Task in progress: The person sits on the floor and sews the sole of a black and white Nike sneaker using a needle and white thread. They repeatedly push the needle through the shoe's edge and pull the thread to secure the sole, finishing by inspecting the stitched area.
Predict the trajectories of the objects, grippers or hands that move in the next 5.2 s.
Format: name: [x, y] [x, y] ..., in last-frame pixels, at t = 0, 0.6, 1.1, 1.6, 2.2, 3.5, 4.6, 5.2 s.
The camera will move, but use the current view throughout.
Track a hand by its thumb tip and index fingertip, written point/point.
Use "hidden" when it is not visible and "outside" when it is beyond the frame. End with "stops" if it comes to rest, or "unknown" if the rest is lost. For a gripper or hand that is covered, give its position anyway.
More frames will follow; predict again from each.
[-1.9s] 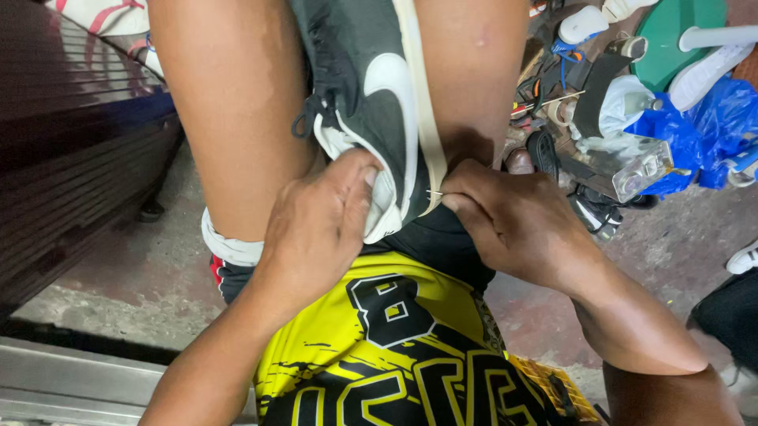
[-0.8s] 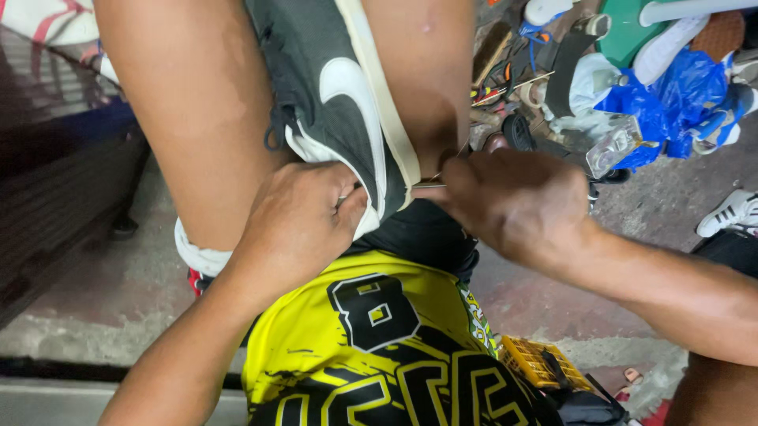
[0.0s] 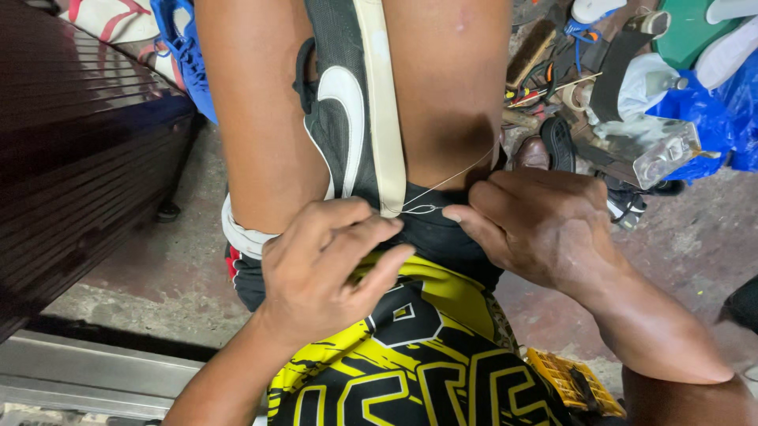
black and white Nike sneaker: [353, 77] [352, 78] [349, 76] [356, 70] [355, 55] [358, 87] [377, 90] [384, 93]
sewing awl with yellowish handle: [443, 208] [447, 215] [450, 221] [413, 222] hidden [477, 211] [476, 211] [521, 212]
white thread: [424, 205] [418, 196] [401, 217] [385, 218] [452, 149] [461, 204] [455, 197] [471, 171]
left hand: [400, 245]/[382, 225] [398, 228]/[397, 222] [360, 221]/[370, 189] [409, 242]/[399, 154] [418, 242]/[378, 144] [417, 215]/[404, 192] [405, 213]/[403, 197] [397, 205]/[376, 216]
right hand: [450, 214]/[498, 216] [437, 208]/[471, 210] [427, 237]/[439, 227] [392, 238]/[399, 209] [682, 81]/[663, 55] [418, 243]/[444, 168] [411, 232]/[444, 167] [455, 250]/[490, 156]

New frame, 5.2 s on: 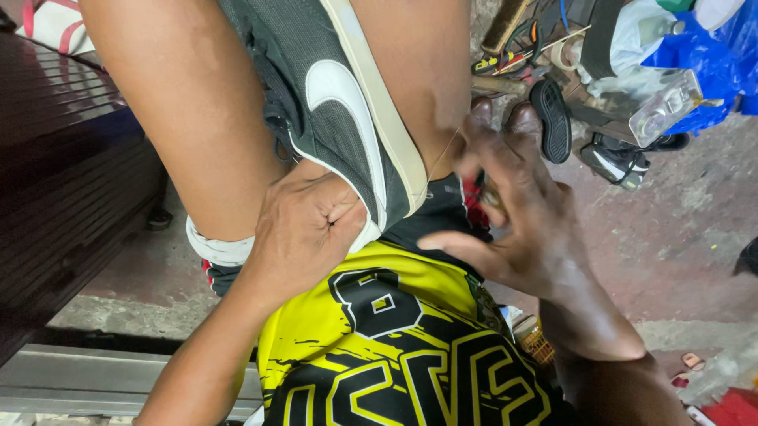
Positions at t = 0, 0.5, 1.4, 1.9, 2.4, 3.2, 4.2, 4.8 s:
black and white Nike sneaker: [329, 89] [329, 87] [295, 54] [339, 87] [335, 85] [322, 83] [324, 86] [329, 88]
sewing awl with yellowish handle: [489, 196] [517, 190] [417, 126] [533, 140] [425, 197] [413, 187] [447, 197] [436, 194]
white thread: [443, 156] [448, 194] [451, 162] [453, 144] stops
left hand: [359, 203]/[339, 216] [358, 209]/[361, 180] [372, 193]/[353, 204] [353, 200]/[355, 190] [381, 205]/[361, 221] [386, 209]/[370, 205] [376, 195]/[355, 207] [373, 180]/[357, 191]
right hand: [427, 242]/[451, 142] [495, 182]/[495, 198] [375, 105]/[402, 129] [558, 109]/[508, 121] [459, 213]/[436, 185] [461, 222]/[428, 184] [430, 196]/[423, 192] [408, 193]/[405, 175]

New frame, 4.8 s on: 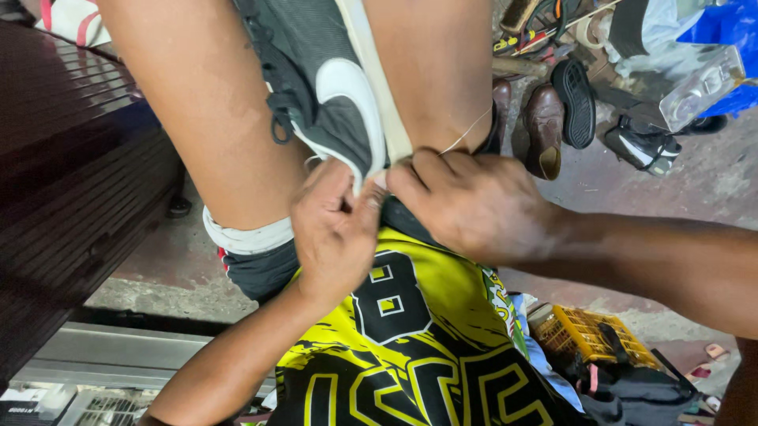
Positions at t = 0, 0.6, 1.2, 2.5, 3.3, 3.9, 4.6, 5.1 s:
black and white Nike sneaker: [329, 77] [333, 79] [317, 80] [336, 73] [319, 95] [308, 113] [304, 117] [299, 122]
sewing awl with yellowish handle: [444, 190] [432, 186] [444, 183] [422, 173] [442, 200] [446, 216] [451, 238] [430, 242]
white thread: [467, 130] [269, 191] [293, 223] [456, 137] [415, 198] [396, 198] [381, 240] [433, 137]
left hand: [378, 176]/[361, 187] [218, 197]/[220, 204] [251, 205]/[269, 225] [362, 183]/[349, 188] [324, 227]/[304, 199] [366, 227]/[365, 221] [375, 249]/[372, 186] [383, 256]/[338, 173]
right hand: [415, 188]/[411, 171] [428, 201]/[436, 183] [425, 198]/[433, 181] [441, 184]/[450, 173] [443, 205]/[493, 199] [404, 229]/[446, 215] [410, 253]/[417, 244] [676, 75]/[674, 58]

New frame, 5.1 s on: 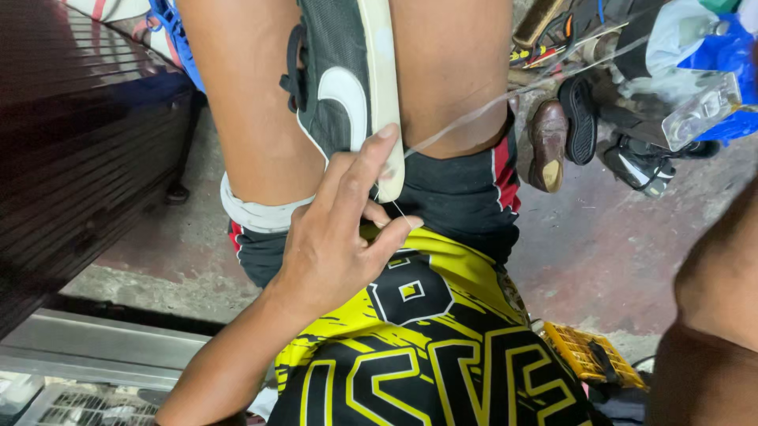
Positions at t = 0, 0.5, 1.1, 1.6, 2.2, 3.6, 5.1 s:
black and white Nike sneaker: [348, 80] [352, 92] [379, 102] [404, 109] [369, 120] [365, 121] [360, 118]
sewing awl with yellowish handle: [460, 215] [439, 219] [491, 212] [489, 218] [458, 209] hidden hidden
white thread: [462, 121] [451, 152] [506, 206] [366, 204] [262, 186] [277, 182] [460, 151]
left hand: [412, 227]/[383, 132] [416, 222]/[377, 127] [387, 217]/[381, 213] [344, 206]/[308, 241] [376, 219]/[369, 206] [383, 221]/[391, 215] [394, 218]/[388, 201]
right hand: [693, 79]/[692, 64] [449, 211]/[433, 165] [434, 252]/[445, 168] [425, 232]/[458, 185] [405, 242]/[423, 187] [438, 188]/[447, 211] [469, 219]/[449, 195]

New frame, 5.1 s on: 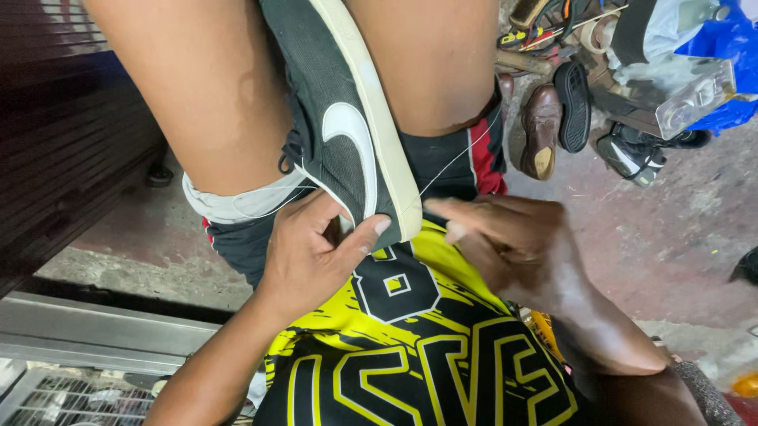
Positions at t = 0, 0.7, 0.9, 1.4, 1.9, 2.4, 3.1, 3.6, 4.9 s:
black and white Nike sneaker: [343, 112] [340, 110] [341, 109] [350, 108] [351, 110] [351, 108] [355, 107] [357, 105] [347, 90]
sewing awl with yellowish handle: hidden [414, 202] [412, 201] [415, 205] [416, 208] [424, 203] [434, 198] [445, 193] [423, 193]
white thread: [452, 160] [452, 160] [452, 160] [452, 160] [452, 160] [452, 160] [251, 223] [325, 239] [452, 152]
left hand: [380, 221]/[374, 204] [390, 222]/[366, 222] [391, 224]/[362, 232] [391, 221]/[360, 229] [391, 222]/[362, 229] [389, 214]/[379, 217] [176, 230]/[169, 239] [322, 244]/[312, 241] [369, 210]/[370, 201]
right hand: [459, 223]/[438, 198] [458, 226]/[429, 196] [443, 237]/[433, 183] [460, 223]/[420, 195] [457, 223]/[425, 195] [437, 218]/[434, 209] [434, 203]/[444, 201] [442, 202]/[448, 196] [433, 207]/[452, 207]

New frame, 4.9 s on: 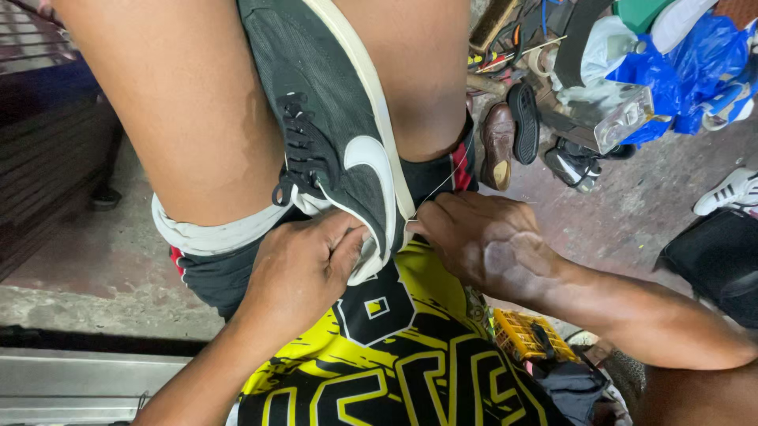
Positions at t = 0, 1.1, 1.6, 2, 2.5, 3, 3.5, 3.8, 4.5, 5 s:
black and white Nike sneaker: [334, 124] [326, 113] [319, 122] [339, 128] [332, 129] [339, 132] [339, 137] stops
sewing awl with yellowish handle: [411, 220] hidden hidden hidden hidden [437, 243] [427, 240] [427, 234] [444, 230] [454, 217]
white thread: [441, 185] [443, 198] [412, 252] [424, 240] [456, 166] [454, 166] [435, 185] [270, 240] [452, 164] [442, 198]
left hand: [360, 239]/[360, 230] [403, 235]/[402, 225] [389, 264]/[416, 211] [421, 277]/[406, 171] [424, 270]/[392, 159] [362, 256]/[367, 238] [324, 239]/[283, 274] [190, 230]/[171, 271] [351, 237]/[341, 236] [352, 247]/[347, 242]
right hand: [421, 233]/[439, 233] [419, 253]/[462, 237] [443, 260]/[449, 252] [435, 215]/[443, 212] [497, 213]/[475, 187] [453, 240]/[434, 205] [378, 259]/[393, 210] [380, 256]/[395, 213] [406, 264]/[426, 181] [465, 218]/[452, 235]

